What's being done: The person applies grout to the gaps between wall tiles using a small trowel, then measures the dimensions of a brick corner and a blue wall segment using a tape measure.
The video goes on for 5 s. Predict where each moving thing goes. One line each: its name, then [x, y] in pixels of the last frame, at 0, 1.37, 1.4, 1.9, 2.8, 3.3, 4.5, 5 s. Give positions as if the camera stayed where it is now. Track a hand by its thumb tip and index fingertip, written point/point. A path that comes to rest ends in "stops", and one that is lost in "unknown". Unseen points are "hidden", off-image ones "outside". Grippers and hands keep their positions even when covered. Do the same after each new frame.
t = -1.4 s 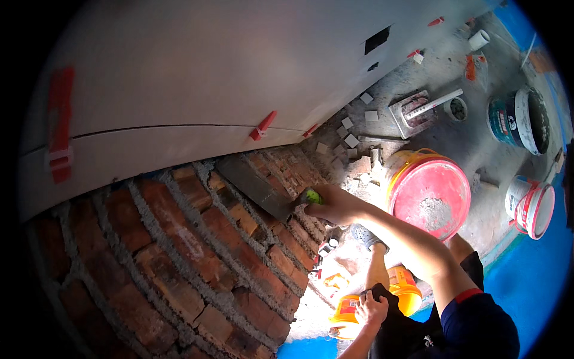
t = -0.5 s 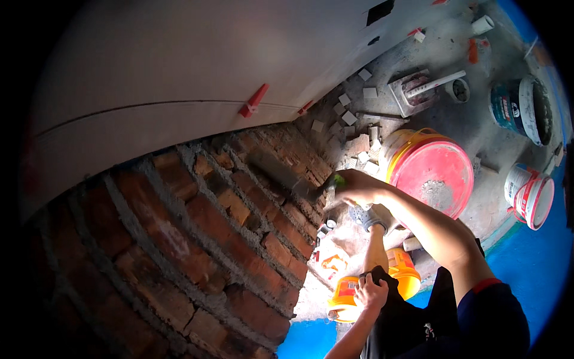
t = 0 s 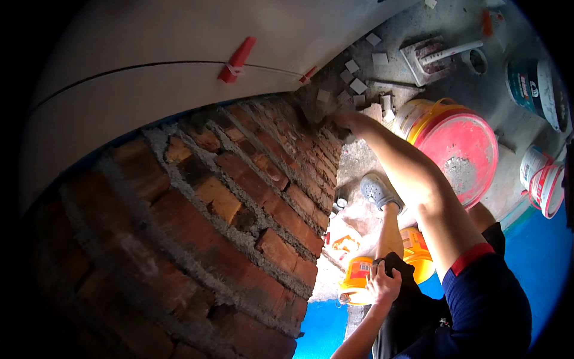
trowel with green handle: [318, 119] [315, 115] [309, 118] [309, 114] [316, 117] [320, 122] [344, 183] [548, 210]
right hand: [326, 120]/[325, 123] [327, 114]/[325, 117] [325, 116]/[322, 118] [322, 114]/[320, 119] [330, 124]/[329, 125] [336, 133]/[338, 135] [360, 208]/[361, 213] [549, 242]/[547, 232]

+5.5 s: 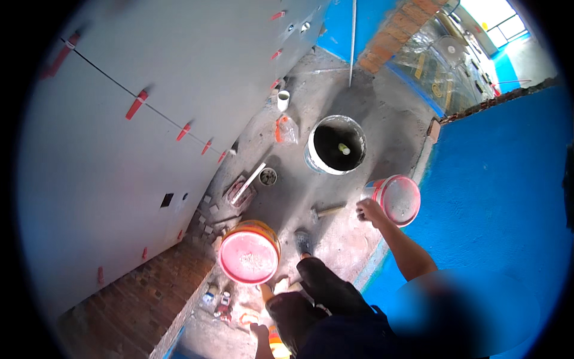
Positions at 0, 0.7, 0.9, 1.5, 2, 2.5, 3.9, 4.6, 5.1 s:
long steel ruler: [353, 31] [353, 31] [353, 31] [353, 31] [352, 17] [364, 20] [173, 291] hidden hidden
left hand: [260, 323]/[257, 321] [265, 246]/[262, 238] [271, 228]/[267, 220] [280, 174]/[275, 171] [389, 249]/[390, 255] [412, 208]/[408, 214] outside unknown
right hand: [359, 205]/[360, 208] [406, 218]/[403, 220] [401, 205]/[400, 206] [412, 105]/[408, 105] [354, 6]/[352, 7] [363, 2]/[364, 6] [287, 241]/[280, 234] [212, 209]/[218, 202] [225, 191]/[233, 191]

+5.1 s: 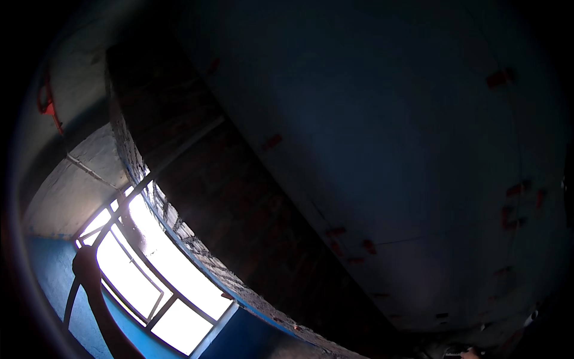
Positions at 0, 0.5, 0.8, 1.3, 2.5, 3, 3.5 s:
long steel ruler: [117, 214] [117, 199] [117, 200] [106, 211] [102, 207] [95, 211] [97, 208]
left hand: [89, 246]/[89, 252] [84, 235]/[84, 242] [85, 234]/[84, 240] [87, 232]/[86, 240] [92, 215]/[86, 225] [125, 184]/[115, 192] [130, 185]/[121, 183]
right hand: [465, 347]/[467, 352] outside outside [467, 358]/outside [465, 356]/outside unknown

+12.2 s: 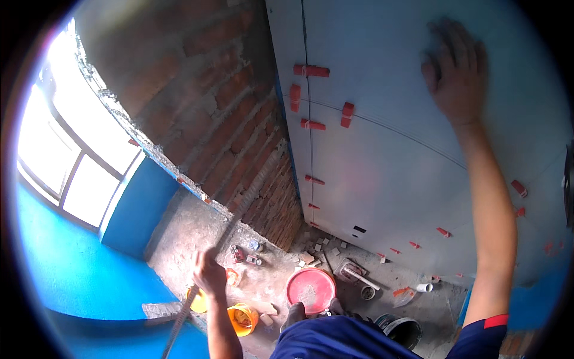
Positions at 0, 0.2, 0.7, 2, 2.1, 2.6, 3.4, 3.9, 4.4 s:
long steel ruler: [222, 242] [196, 214] [187, 196] [173, 207] stops
left hand: [210, 258]/[214, 251] [192, 218]/[198, 208] [187, 193]/[192, 185] [179, 196]/[185, 184] [178, 194]/[184, 183] [175, 191]/[178, 182] [173, 198]/[175, 179] [175, 197]/[174, 180] [176, 193]/[174, 178]
right hand: [429, 51]/[435, 29] [433, 57]/[435, 33] [431, 58]/[433, 34] [437, 63]/[438, 37] [439, 64]/[440, 38] unknown

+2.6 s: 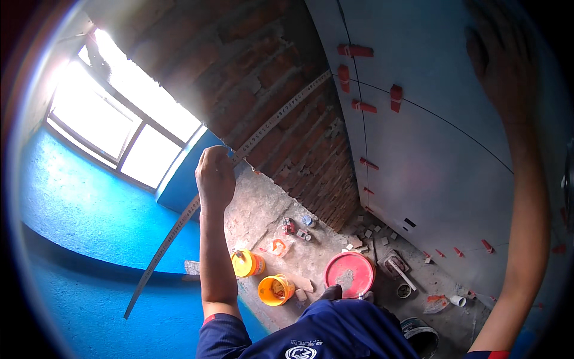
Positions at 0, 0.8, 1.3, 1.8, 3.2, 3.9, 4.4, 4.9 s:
left hand: [221, 159]/[224, 152] [218, 166]/[220, 149] [221, 165]/[220, 149] [222, 162]/[219, 148] [224, 163]/[222, 165] [226, 161]/[222, 168] [228, 161]/[224, 169] [233, 157]/[227, 165]

